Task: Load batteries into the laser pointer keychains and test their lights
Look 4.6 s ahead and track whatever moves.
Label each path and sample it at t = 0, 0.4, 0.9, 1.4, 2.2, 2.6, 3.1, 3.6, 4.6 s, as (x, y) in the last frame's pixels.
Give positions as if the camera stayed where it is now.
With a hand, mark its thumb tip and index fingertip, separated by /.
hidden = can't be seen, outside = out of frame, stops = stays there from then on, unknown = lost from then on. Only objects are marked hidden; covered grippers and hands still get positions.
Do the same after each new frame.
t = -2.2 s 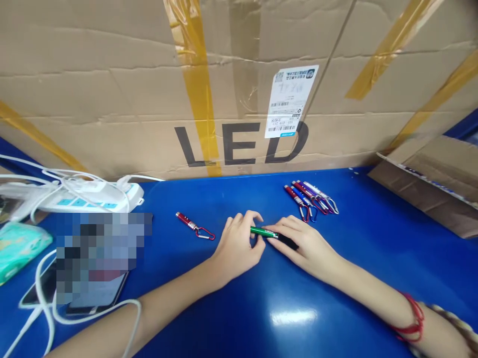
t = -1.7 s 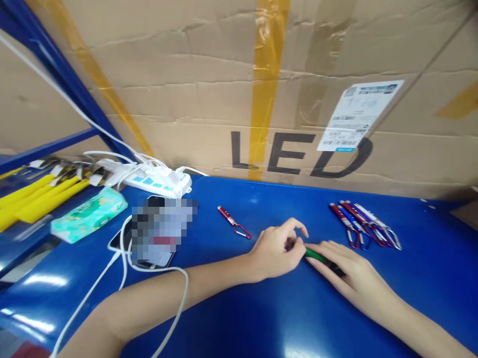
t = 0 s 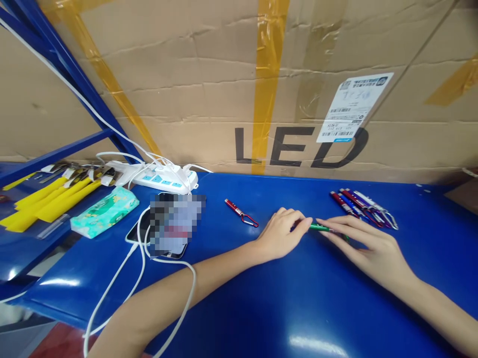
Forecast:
green laser pointer body: (318, 228) (312, 227) (319, 238) (319, 238) (321, 238) (322, 237) (311, 236) (313, 225) (321, 233)
green carabiner clip: (344, 237) (333, 257) (340, 249) (343, 251) (346, 252) (345, 250) (380, 278) stops
left hand: (310, 219)/(306, 232) (319, 229)/(314, 231) (306, 215)/(305, 218) (309, 221)/(314, 213) (308, 226)/(319, 228) (308, 224)/(319, 225) (323, 238)/(317, 225) (316, 224)/(321, 225) (322, 234)/(328, 232)
right hand: (327, 235)/(315, 225) (317, 235)/(303, 226) (313, 240)/(300, 230) (316, 244)/(300, 231) (316, 242)/(303, 232) (318, 239)/(306, 235) (332, 231)/(319, 221) (329, 236)/(322, 234) (340, 230)/(338, 238)

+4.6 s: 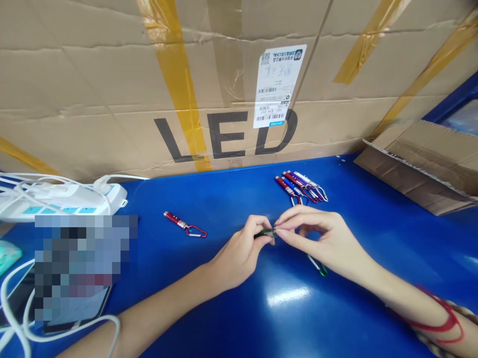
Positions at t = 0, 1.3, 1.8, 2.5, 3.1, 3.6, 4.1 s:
green laser pointer body: (264, 234) (252, 225) (253, 224) hidden hidden hidden hidden
green carabiner clip: (317, 265) (296, 236) (289, 239) (280, 243) (252, 243) (251, 242) (262, 235)
silver end cap with ring: hidden (290, 222) (272, 235) (270, 240) (270, 231) stops
left hand: (265, 234)/(270, 231) (253, 224)/(257, 225) (276, 239)/(267, 242) (284, 247)/(270, 243) (267, 230)/(263, 241) (268, 231)/(264, 241) (268, 233)/(272, 231)
right hand: (277, 231)/(278, 238) (282, 229)/(283, 225) (271, 242)/(267, 232) (279, 249)/(267, 235) (279, 229)/(270, 228) (276, 239)/(266, 232) (276, 236)/(266, 227)

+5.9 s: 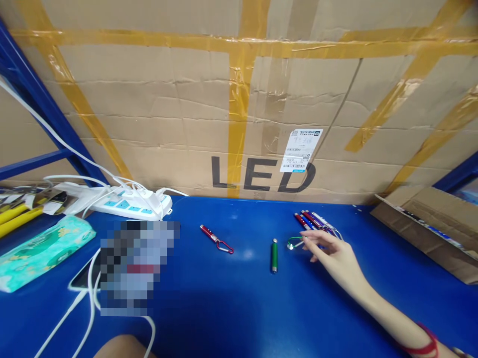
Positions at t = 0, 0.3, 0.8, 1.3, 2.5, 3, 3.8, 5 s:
green carabiner clip: (297, 241) (297, 243) (298, 239) (306, 238) (316, 235) (306, 239) (305, 245) (313, 237)
silver end cap with ring: (290, 246) (291, 247) (291, 241) (301, 243) (303, 231) hidden hidden hidden
right hand: (302, 239)/(299, 236) (304, 239)/(302, 236) (306, 239)/(304, 233) (315, 240)/(309, 235) (320, 239)/(309, 231) (313, 248)/(301, 226) (312, 249)/(302, 228) (321, 245)/(310, 231)

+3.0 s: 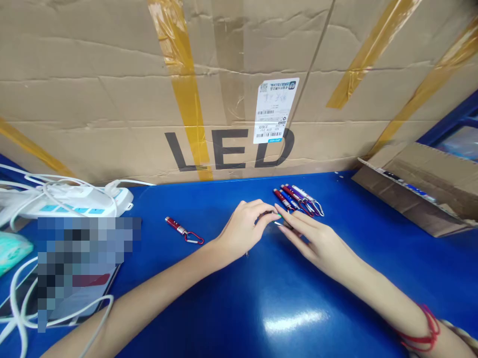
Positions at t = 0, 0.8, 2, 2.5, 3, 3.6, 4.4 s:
green laser pointer body: hidden hidden hidden hidden (250, 239) (260, 249) (250, 281)
green carabiner clip: (278, 220) (276, 227) (285, 218) (273, 226) stops
left hand: (275, 213)/(279, 217) (276, 213)/(266, 230) (286, 224)/(294, 231) (279, 240)/(269, 225) (250, 239)/(245, 243) (258, 245)/(266, 241) (255, 281)/(265, 278)
right hand: (285, 230)/(273, 206) (283, 231)/(275, 208) (292, 226)/(280, 212) (282, 223)/(273, 217) (261, 239)/(248, 224) (269, 243)/(265, 240) (269, 282)/(258, 281)

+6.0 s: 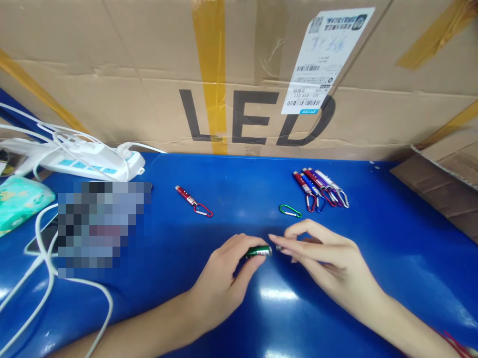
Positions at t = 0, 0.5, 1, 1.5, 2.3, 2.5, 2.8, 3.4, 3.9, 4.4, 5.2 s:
green laser pointer body: (258, 252) (269, 269) (269, 272) (268, 271) (270, 270) (269, 263) (267, 264) (260, 263) (245, 250) (237, 235) (242, 242)
silver end cap with ring: (279, 248) (282, 261) (281, 275) (279, 272) (277, 266) (277, 264) (276, 262) (278, 265) (257, 249) (252, 238) (241, 246)
left hand: (261, 254)/(271, 253) (267, 268)/(276, 270) (266, 272)/(277, 274) (264, 273)/(274, 273) (261, 272)/(276, 269) (262, 268)/(275, 264) (263, 266)/(280, 261) (261, 262)/(260, 271) (247, 250)/(243, 267) (242, 237)/(251, 235) (239, 244)/(240, 251)
right hand: (292, 247)/(268, 240) (280, 258)/(285, 234) (278, 279)/(278, 246) (268, 276)/(282, 297) (273, 270)/(288, 305) (272, 258)/(287, 295) (272, 258)/(281, 297) (286, 267)/(280, 269) (249, 249)/(264, 251) (242, 252)/(266, 244) (232, 254)/(254, 259)

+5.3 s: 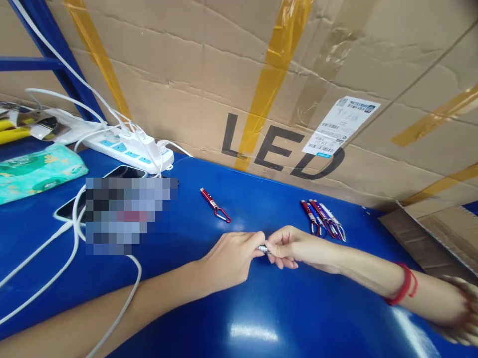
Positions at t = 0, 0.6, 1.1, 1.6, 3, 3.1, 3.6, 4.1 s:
green laser pointer body: (261, 249) (259, 237) (254, 228) (256, 235) (246, 227) (246, 226) (248, 228) (249, 230)
green carabiner clip: hidden hidden (297, 233) (282, 241) stops
silver end cap with ring: (267, 249) (270, 236) (260, 222) (223, 199) stops
silver button battery: hidden hidden hidden (266, 187) (253, 194) (252, 212) hidden hidden
left hand: (257, 250)/(260, 257) (264, 240)/(272, 237) (259, 225)/(256, 243) (266, 234)/(260, 256) (253, 226)/(249, 239) (253, 226)/(250, 238) (255, 229)/(254, 241) (252, 227)/(257, 240)
right hand: (260, 253)/(272, 264) (267, 233)/(277, 254) (297, 233)/(295, 236) (281, 244)/(286, 251) (254, 195)/(252, 196) (255, 213)/(251, 213) (267, 228)/(259, 223) (261, 218)/(256, 207)

